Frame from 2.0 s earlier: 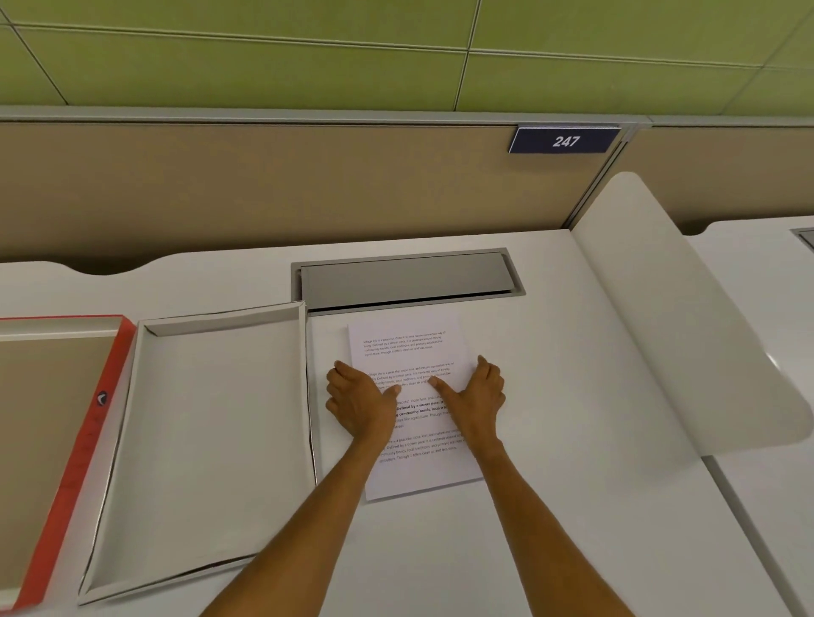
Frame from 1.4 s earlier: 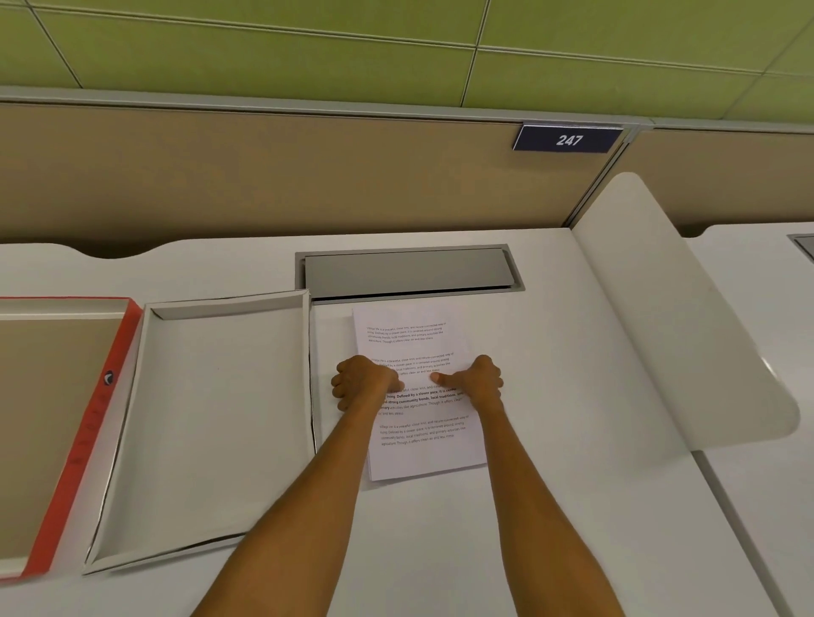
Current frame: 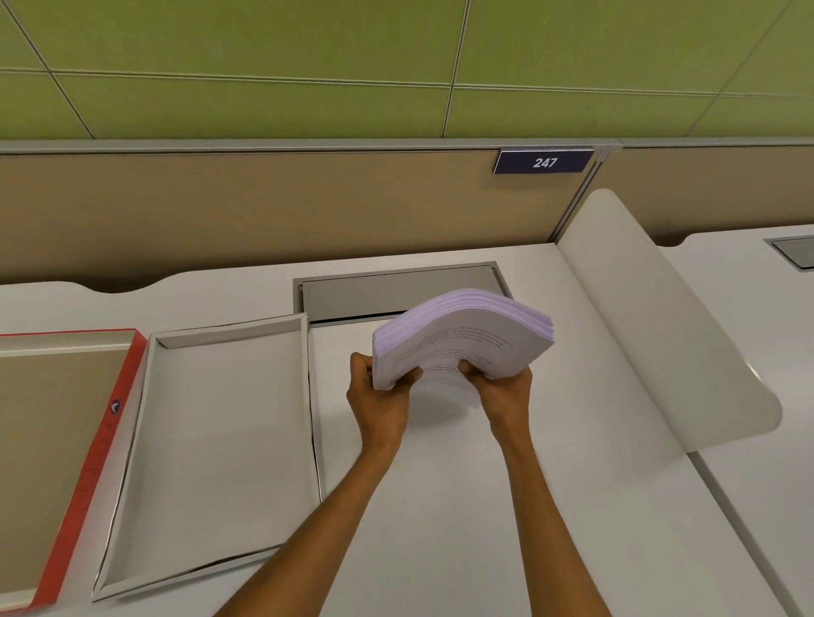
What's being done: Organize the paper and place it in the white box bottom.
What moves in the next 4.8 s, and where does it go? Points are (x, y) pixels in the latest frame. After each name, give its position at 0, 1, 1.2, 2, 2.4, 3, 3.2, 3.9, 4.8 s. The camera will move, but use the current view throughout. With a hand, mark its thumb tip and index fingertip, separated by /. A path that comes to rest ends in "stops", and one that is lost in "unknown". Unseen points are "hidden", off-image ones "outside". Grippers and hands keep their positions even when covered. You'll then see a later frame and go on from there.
stack of printed white paper: (450, 360) (443, 357) (439, 355) (384, 393) (312, 404) (223, 423) (224, 424) stops
left hand: (421, 369)/(388, 350) (415, 366)/(391, 342) (411, 362)/(385, 343) (362, 377)/(342, 371) (287, 391)/(268, 387) (192, 420)/(174, 409) (186, 424)/(177, 410) (188, 424)/(180, 409) (187, 428)/(171, 425)
right hand: (458, 366)/(480, 339) (455, 366)/(486, 343) (454, 361)/(484, 338) (402, 371)/(431, 359) (335, 381)/(366, 367) (253, 402)/(286, 384) (254, 407)/(284, 390) (260, 408)/(286, 391) (267, 416)/(286, 403)

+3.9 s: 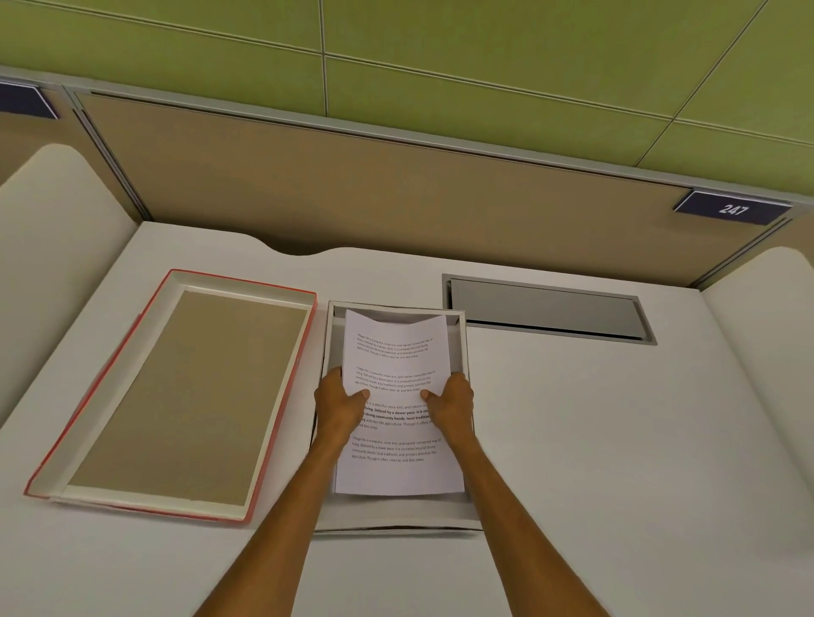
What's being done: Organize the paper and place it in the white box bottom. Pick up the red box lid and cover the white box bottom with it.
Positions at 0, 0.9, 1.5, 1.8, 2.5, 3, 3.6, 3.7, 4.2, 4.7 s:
left hand: (366, 393)/(356, 377) (366, 397)/(347, 389) (377, 402)/(348, 389) (381, 409)/(352, 382) (414, 481)/(407, 475) (402, 487)/(398, 480) (382, 455)/(388, 461) (337, 419)/(336, 414) (107, 395)/(82, 378) (74, 433)/(65, 426)
right hand: (424, 393)/(445, 382) (431, 402)/(446, 394) (425, 396)/(449, 391) (428, 387)/(448, 386) (393, 346)/(395, 317) (391, 347)/(393, 323) (380, 334)/(388, 311) (366, 331)/(378, 310) (261, 402)/(289, 376) (265, 420)/(283, 385)

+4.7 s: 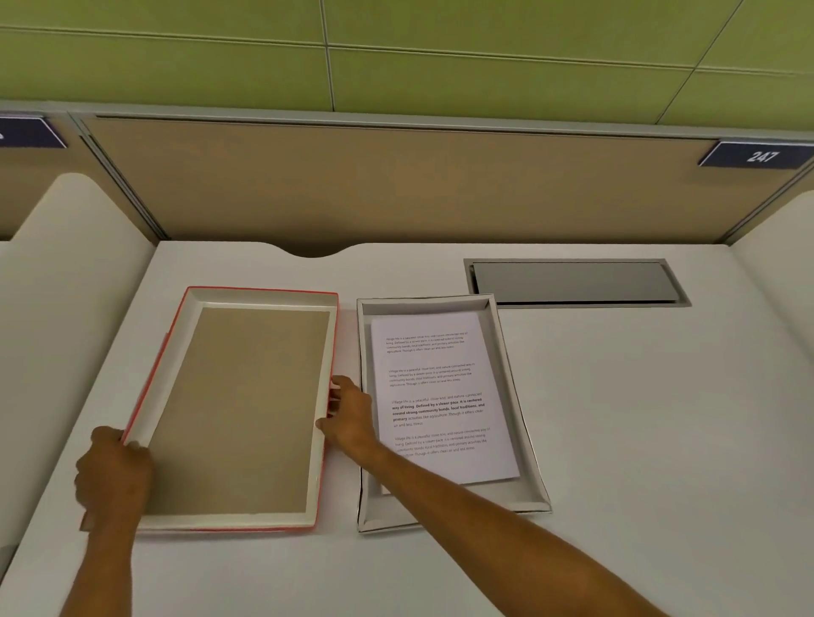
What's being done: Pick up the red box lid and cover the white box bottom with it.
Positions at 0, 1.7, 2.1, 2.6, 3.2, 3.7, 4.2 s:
red box lid: (234, 399) (336, 390) (437, 403) (446, 406) stops
left hand: (130, 458)/(120, 452) (267, 397)/(300, 411) (346, 399)/(334, 385) (372, 396)/(350, 374) (374, 394)/(346, 371) (423, 377)/(389, 341) (423, 381)/(387, 350)
right hand: (313, 425)/(324, 389) (394, 367)/(374, 345) (526, 362)/(524, 400) (532, 386)/(520, 412) (523, 384)/(522, 385) (474, 375)/(496, 338) (468, 380)/(491, 341)

